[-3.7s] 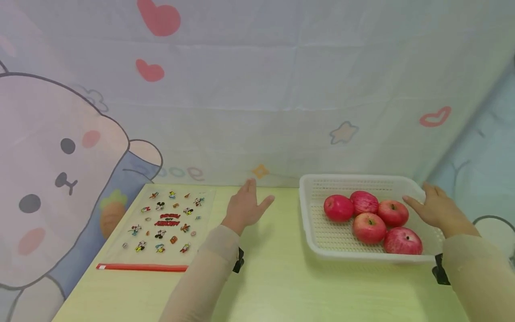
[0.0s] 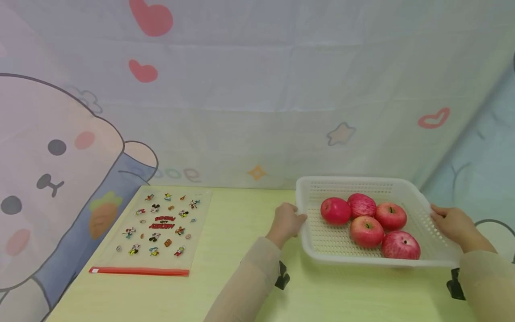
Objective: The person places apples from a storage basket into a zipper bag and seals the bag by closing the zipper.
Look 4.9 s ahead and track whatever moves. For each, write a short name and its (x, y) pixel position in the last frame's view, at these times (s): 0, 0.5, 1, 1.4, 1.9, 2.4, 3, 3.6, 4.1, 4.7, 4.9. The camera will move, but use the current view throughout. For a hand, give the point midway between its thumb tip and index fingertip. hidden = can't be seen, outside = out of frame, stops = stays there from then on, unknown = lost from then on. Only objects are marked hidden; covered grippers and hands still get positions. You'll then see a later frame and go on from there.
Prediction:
white plastic basket: (372, 221) (373, 221) (373, 221) (373, 222) (374, 221) (372, 222) (367, 222) (362, 222) stops
left hand: (298, 211) (300, 212) (299, 212) (298, 212) (298, 212) (297, 211) (292, 209) (289, 210) (288, 210) (283, 211) (283, 210)

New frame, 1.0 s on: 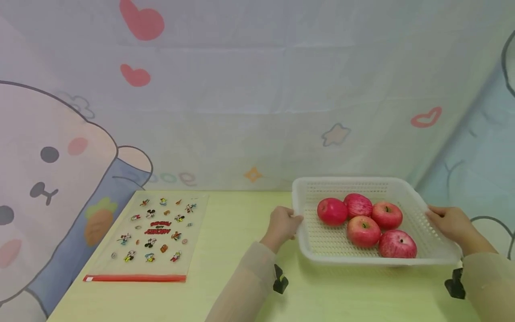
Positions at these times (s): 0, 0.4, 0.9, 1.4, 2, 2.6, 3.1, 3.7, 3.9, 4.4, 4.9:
white plastic basket: (369, 221) (370, 221) (370, 220) (369, 221) (364, 221) (360, 221) (360, 221) (356, 221) (357, 221) (351, 221) (347, 221)
left hand: (296, 213) (295, 213) (295, 213) (294, 212) (289, 211) (286, 211) (284, 211) (280, 213) (279, 212) (276, 212) (273, 212)
right hand: (415, 205) (416, 205) (418, 205) (418, 205) (413, 206) (409, 206) (410, 205) (406, 205) (406, 205) (401, 205) (397, 205)

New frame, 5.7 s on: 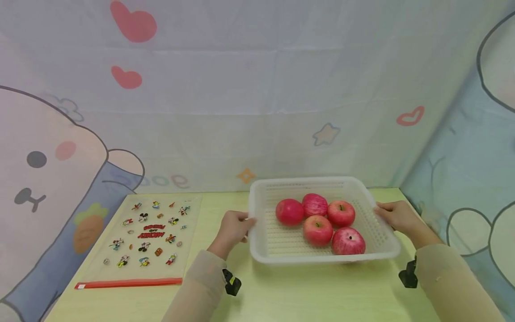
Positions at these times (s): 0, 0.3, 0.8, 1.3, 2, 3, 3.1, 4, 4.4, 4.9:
white plastic basket: (321, 220) (318, 220) (315, 221) (313, 220) (309, 222) (301, 223) stops
left hand: (254, 214) (251, 214) (248, 215) (248, 214) (243, 215) (235, 216) (235, 216) stops
right hand: (366, 204) (363, 205) (360, 205) (360, 205) (356, 205) (350, 205) stops

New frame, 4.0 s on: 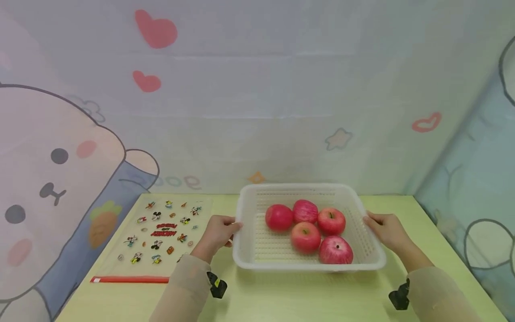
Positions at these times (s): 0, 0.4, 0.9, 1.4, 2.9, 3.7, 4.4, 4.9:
clear cartoon-print bag with red zipper: (158, 236) (158, 236) (158, 236) (158, 236) (158, 236) (158, 237) (161, 240) (164, 246)
left hand: (242, 218) (241, 218) (238, 218) (239, 218) (180, 230) (177, 238) (180, 239) (182, 239)

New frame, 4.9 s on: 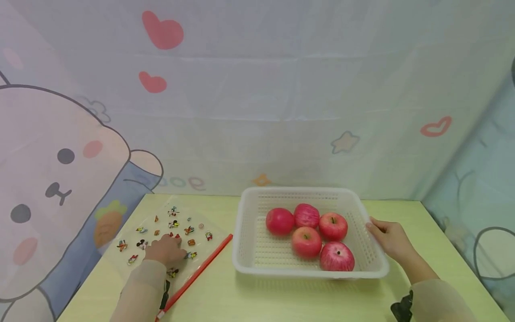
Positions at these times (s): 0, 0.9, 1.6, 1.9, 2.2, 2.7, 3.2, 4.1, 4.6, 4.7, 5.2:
left hand: (185, 241) (192, 247) (194, 247) (201, 241) (210, 238) (220, 236) (223, 236) (222, 241) (222, 243) (221, 242) (219, 236)

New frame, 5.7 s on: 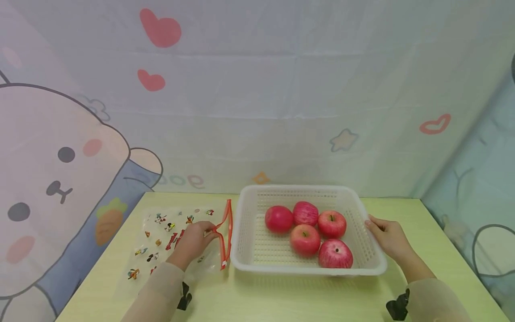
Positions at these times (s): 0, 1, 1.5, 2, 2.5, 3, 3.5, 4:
clear cartoon-print bag with red zipper: (176, 244) (185, 239) (189, 235) (187, 231) (187, 231) (188, 232) (187, 226) (187, 221)
left hand: (220, 229) (220, 219) (217, 214) (213, 209) (210, 206) (208, 204) (203, 201) (199, 198)

